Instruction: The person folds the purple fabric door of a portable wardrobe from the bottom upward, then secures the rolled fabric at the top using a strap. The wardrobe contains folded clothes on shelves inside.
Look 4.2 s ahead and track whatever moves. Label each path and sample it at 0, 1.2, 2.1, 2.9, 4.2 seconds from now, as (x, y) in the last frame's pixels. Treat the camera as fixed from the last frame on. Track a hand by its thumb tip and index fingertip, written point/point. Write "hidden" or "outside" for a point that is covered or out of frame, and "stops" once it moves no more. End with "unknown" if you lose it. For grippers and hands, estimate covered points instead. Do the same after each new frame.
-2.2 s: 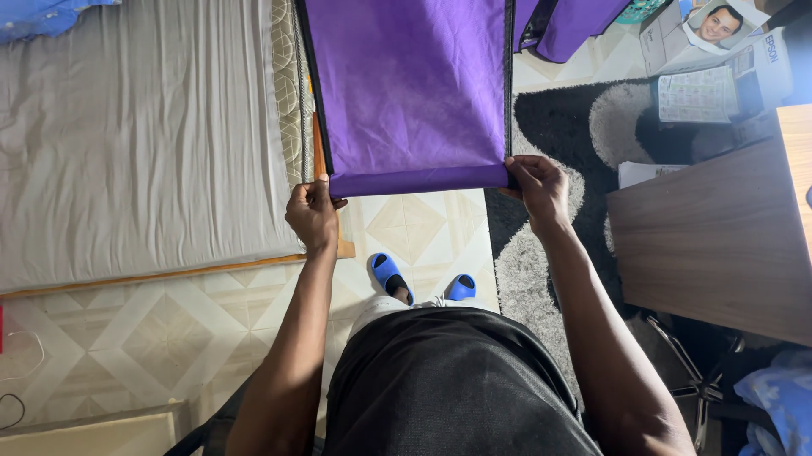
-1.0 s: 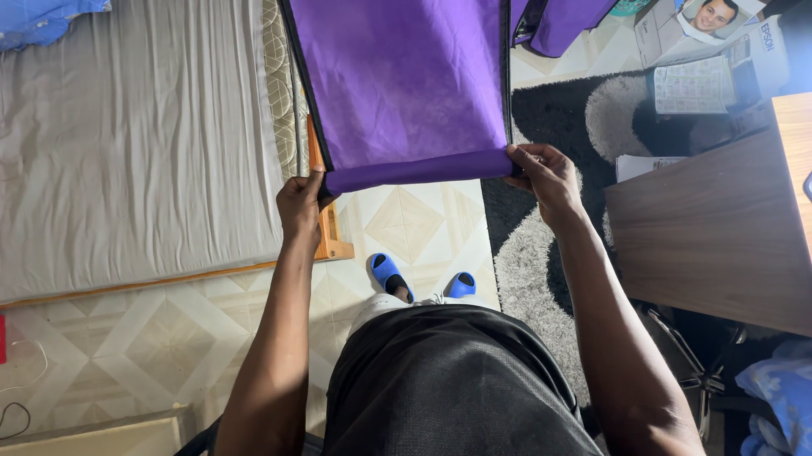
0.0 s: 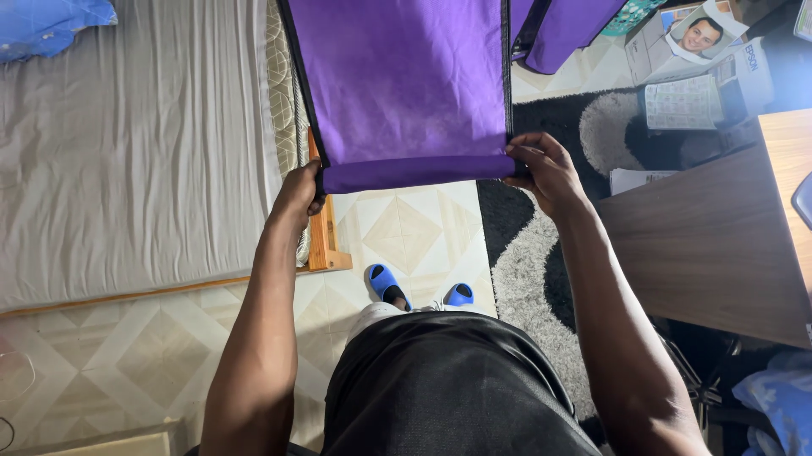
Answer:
purple fabric wardrobe door: (406, 96) (414, 85) (407, 85) (417, 77) (419, 67)
left hand: (314, 159)/(326, 181) (302, 167)/(318, 166) (314, 170)/(311, 164) (328, 145)/(313, 146) (331, 141)/(329, 149)
right hand: (507, 149)/(516, 141) (519, 138)/(514, 140) (519, 136)/(523, 128) (518, 128)/(520, 133) (521, 124)/(524, 126)

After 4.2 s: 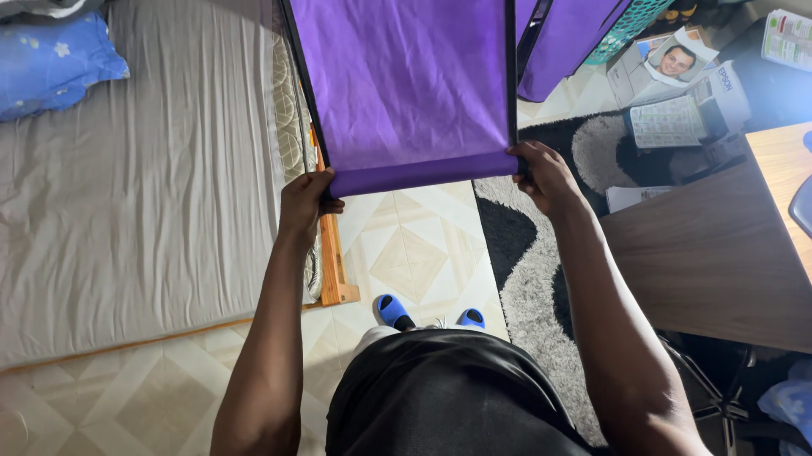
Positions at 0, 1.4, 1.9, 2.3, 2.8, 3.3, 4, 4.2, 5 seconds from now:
purple fabric wardrobe door: (411, 99) (409, 83) (403, 85) (402, 84) (404, 78) (404, 74) (394, 40) (398, 37) (398, 1)
left hand: (331, 172)/(329, 180) (329, 185)/(328, 171) (321, 169)/(317, 159) (318, 161)/(314, 157) (322, 181)/(318, 154) (312, 148)/(324, 153) (322, 161)/(328, 163) (324, 171)/(322, 155) (331, 179)/(319, 151)
right hand: (511, 146)/(514, 148) (515, 147)/(513, 152) (507, 146)/(513, 132) (514, 147)/(507, 145) (516, 135)/(517, 122) (511, 131)/(510, 124) (514, 128)/(516, 121) (512, 130)/(507, 134) (519, 118)/(520, 131)

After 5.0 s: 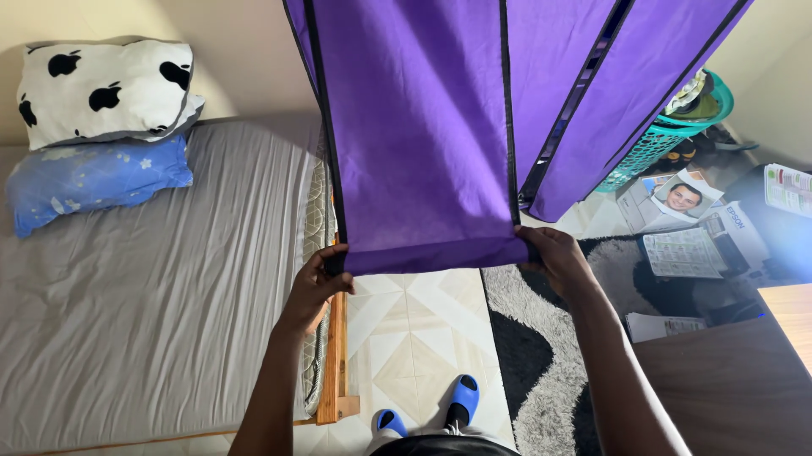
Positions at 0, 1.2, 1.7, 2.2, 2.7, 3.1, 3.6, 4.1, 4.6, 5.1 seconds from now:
purple fabric wardrobe door: (419, 139) (408, 139) (403, 135) (409, 121) (410, 118) (412, 112) (405, 101) (402, 86) (405, 76) (408, 71)
left hand: (352, 274)/(345, 248) (325, 229)/(330, 231) (324, 229)/(326, 229) (332, 219)/(336, 226) (329, 210)/(330, 219) (328, 197)/(333, 186) (315, 169)/(319, 187) (318, 153)/(323, 152) (319, 131)/(326, 157) (319, 142)/(326, 132)
right hand: (522, 229)/(525, 240) (509, 224)/(518, 200) (512, 224)/(510, 216) (514, 200)/(514, 201) (507, 206)/(508, 193) (512, 180)/(515, 184) (495, 185)/(503, 160) (499, 156)/(499, 156) (488, 152)/(497, 129) (503, 134)/(509, 145)

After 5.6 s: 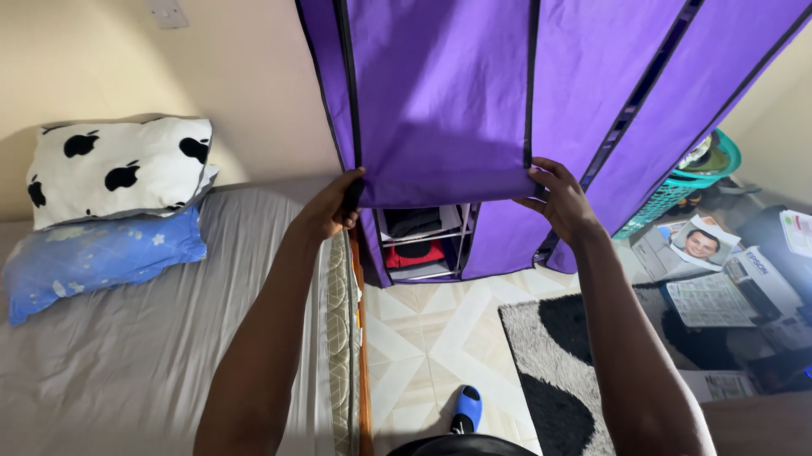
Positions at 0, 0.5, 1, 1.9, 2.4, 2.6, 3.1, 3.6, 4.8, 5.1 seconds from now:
purple fabric wardrobe door: (440, 109) (439, 102) (438, 105) (436, 115) (439, 118) (439, 118) (435, 118) (434, 118) (433, 88) (427, 66)
left hand: (362, 166)/(361, 194) (333, 168)/(352, 176) (340, 182)/(346, 164) (358, 206)/(359, 186) (342, 200)/(359, 177) (351, 196)/(358, 179) (342, 191)/(350, 173) (339, 182)/(345, 164) (346, 124)/(345, 133) (341, 123)/(340, 143)
right hand: (529, 167)/(530, 159) (534, 162)/(537, 153) (536, 162)/(536, 155) (539, 166)/(535, 159) (540, 166)/(536, 160) (538, 167)/(535, 160) (538, 166)/(535, 159) (538, 159)/(537, 156) (535, 115)/(528, 130) (535, 120)/(525, 105)

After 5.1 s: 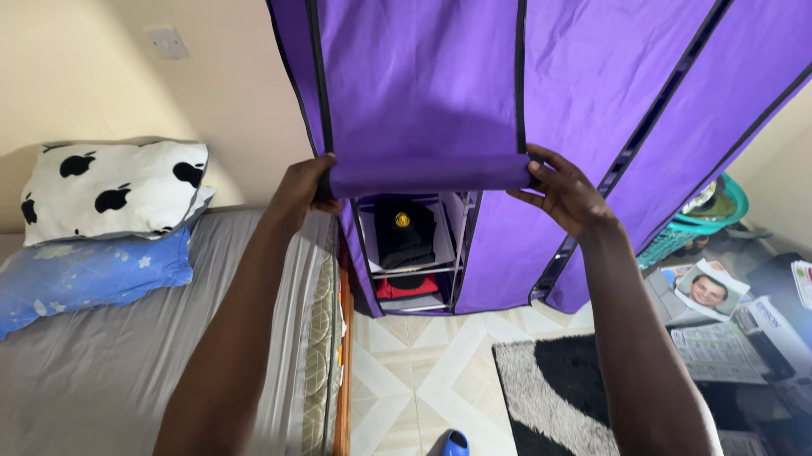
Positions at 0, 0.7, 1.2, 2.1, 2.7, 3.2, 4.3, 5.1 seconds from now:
purple fabric wardrobe door: (422, 104) (423, 87) (421, 91) (432, 79) (437, 62) (437, 53) (446, 19) (451, 21)
left hand: (335, 156)/(334, 174) (334, 154)/(339, 165) (326, 154)/(328, 167) (334, 134)/(341, 152) (334, 106)/(340, 118) (333, 65)/(338, 92) (346, 5)/(345, 33) (415, 60)/outside
right hand: (530, 162)/(521, 146) (528, 130)/(499, 157) (537, 168)/(516, 142) (537, 133)/(525, 128) (546, 99)/(531, 129) (552, 77)/(537, 95) outside/(551, 15) outside/(555, 20)

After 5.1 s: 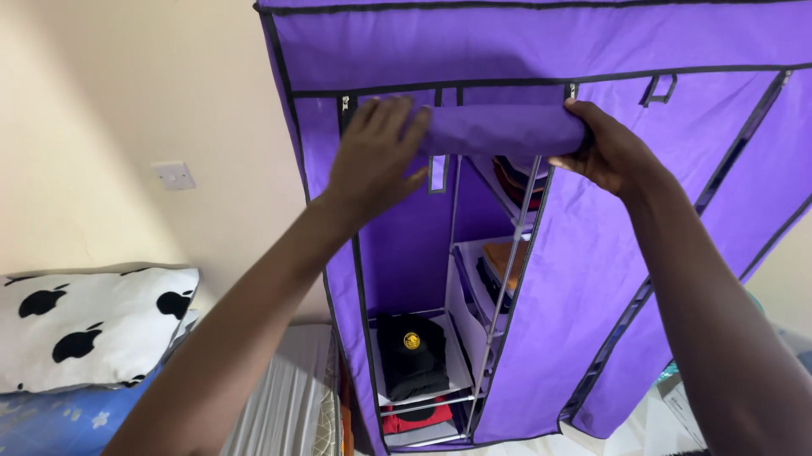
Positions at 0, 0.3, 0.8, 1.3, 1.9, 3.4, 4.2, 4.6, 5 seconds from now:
purple fabric wardrobe door: (462, 125) (463, 127) (462, 128) (461, 127) (450, 117) (452, 97) (441, 101) (443, 109) (444, 116)
long purple strap with black trim: (438, 174) (438, 174) (438, 174) (438, 174) (438, 174) (438, 174) (485, 131) (441, 114) (439, 123)
short purple strap with black hook: (449, 96) (449, 96) (449, 91) (452, 84) (441, 83) (451, 65) (441, 74) (442, 77) (437, 82)
left hand: (427, 163)/(425, 105) (410, 128)/(417, 105) (407, 135)/(420, 115) (410, 135)/(415, 122) (393, 130)/(422, 98) (432, 97)/(432, 99) (461, 138)/(462, 143) (425, 93)/(426, 114) (427, 102)/(423, 125)
right hand: (572, 106)/(561, 121) (566, 108)/(556, 122) (446, 87)/(466, 92) (464, 72)/(449, 77) (454, 94)/(426, 76) (448, 69)/(441, 76) (437, 80)/(431, 89) (447, 82)/(440, 80) (437, 83)/(432, 76)

